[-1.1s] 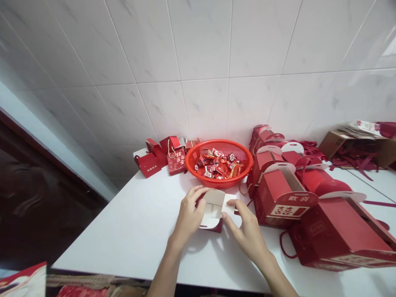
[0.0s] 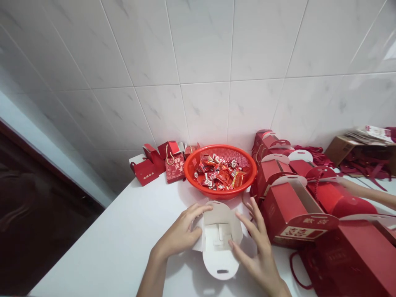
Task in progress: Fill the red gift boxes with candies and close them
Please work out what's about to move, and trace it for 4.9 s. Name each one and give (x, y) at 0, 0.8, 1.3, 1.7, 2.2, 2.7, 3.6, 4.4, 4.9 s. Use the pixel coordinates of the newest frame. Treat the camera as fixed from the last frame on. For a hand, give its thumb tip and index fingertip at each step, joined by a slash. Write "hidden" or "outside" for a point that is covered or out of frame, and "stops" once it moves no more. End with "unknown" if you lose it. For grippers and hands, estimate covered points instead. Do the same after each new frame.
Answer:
small red gift box with slotted flaps: (218, 239) (218, 234) stops
left hand: (195, 231)/(214, 209) (196, 223)/(211, 205) (219, 184)/(223, 178) (222, 188)/(227, 185) (218, 170)/(221, 167) (214, 168)/(216, 164) (212, 172)/(217, 165) (211, 182)/(217, 173) (212, 188)/(220, 176)
right hand: (234, 237)/(234, 215) (223, 253)/(228, 216) (224, 246)/(230, 215) (224, 246)/(228, 214) (224, 246)/(228, 214) (224, 245)/(228, 213) (224, 245)/(229, 214) (222, 248)/(226, 214) (222, 248)/(226, 214)

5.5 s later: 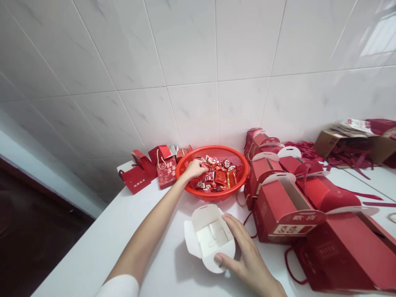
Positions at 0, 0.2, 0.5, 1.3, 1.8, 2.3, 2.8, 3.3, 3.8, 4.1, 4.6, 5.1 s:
handful of red wrapped candies: hidden hidden (208, 174) (213, 240) (213, 240) (213, 240) (213, 240) (213, 240) (213, 240) hidden hidden hidden
handful of red wrapped candies: hidden hidden hidden hidden hidden (216, 184) (207, 176) (215, 238) (215, 238) hidden hidden hidden
left hand: (208, 171)/(207, 171) (213, 170)/(212, 168) (209, 184)/(213, 173) (218, 219)/(228, 207) (208, 182)/(215, 180) (212, 192)/(220, 189) (217, 183)/(208, 183) (212, 209)/(221, 202) (193, 241)/(204, 211) (213, 229)/(208, 199) (212, 227)/(213, 219) (215, 232)/(218, 223)
right hand: (217, 255)/(221, 217) (217, 254)/(221, 217) (217, 254)/(220, 217) (217, 254)/(220, 217) (217, 255)/(220, 217) (217, 254)/(220, 216) (217, 255)/(220, 217) (218, 252)/(221, 216) (223, 248)/(227, 217) (217, 262)/(217, 227) (225, 241)/(229, 216) (212, 254)/(227, 221)

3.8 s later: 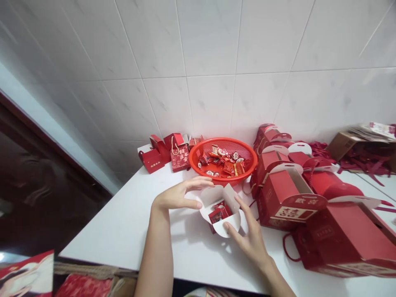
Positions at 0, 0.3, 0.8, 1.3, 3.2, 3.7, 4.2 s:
left hand: (205, 208)/(214, 188) (220, 204)/(217, 181) (219, 202)/(220, 198) (221, 208)/(224, 201) (188, 175)/(187, 172) (160, 151)/(154, 146) unknown
right hand: (227, 221)/(234, 197) (222, 230)/(224, 202) (230, 215)/(235, 196) (217, 225)/(233, 201) unknown

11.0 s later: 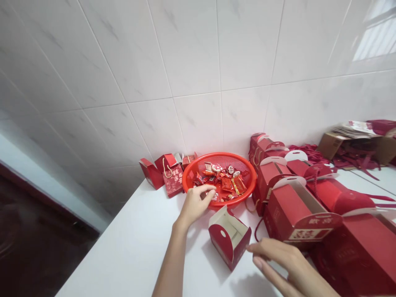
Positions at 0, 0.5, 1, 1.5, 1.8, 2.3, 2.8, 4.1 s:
small red gift box with round-hole flaps: (230, 238) (228, 238) (228, 237) (228, 237) (226, 238) (223, 236) (222, 236) (219, 238)
handful of red wrapped candies: hidden hidden (237, 174) (231, 167) (226, 172) (215, 177) (238, 188) (213, 220)
left hand: (214, 190)/(219, 191) (240, 176)/(243, 173) (243, 174)/(241, 173) (241, 168)/(231, 169) (235, 170)/(227, 174) (225, 172)/(222, 177) (238, 197)/(246, 192) (225, 204)/(228, 209)

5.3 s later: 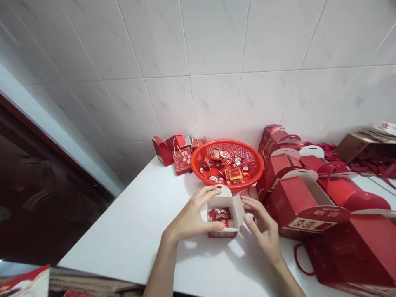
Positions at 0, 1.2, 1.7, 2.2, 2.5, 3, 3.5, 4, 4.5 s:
small red gift box with round-hole flaps: (222, 215) (220, 220) (220, 219) (219, 220) (219, 219) (220, 216) (221, 216) (229, 223) (227, 215)
left hand: (224, 226)/(222, 193) (214, 199)/(223, 208) (214, 200)/(223, 192) (207, 205)/(217, 191) (217, 210)/(219, 207) (219, 209)/(218, 189) (217, 205)/(217, 197) (232, 227)/(228, 212) (226, 213)/(223, 204)
right hand: (245, 215)/(241, 203) (225, 242)/(225, 207) (225, 243)/(224, 208) (225, 242)/(223, 207) (224, 241)/(223, 207) (224, 242)/(222, 206) (232, 234)/(227, 205) (240, 206)/(237, 202) (222, 238)/(227, 197)

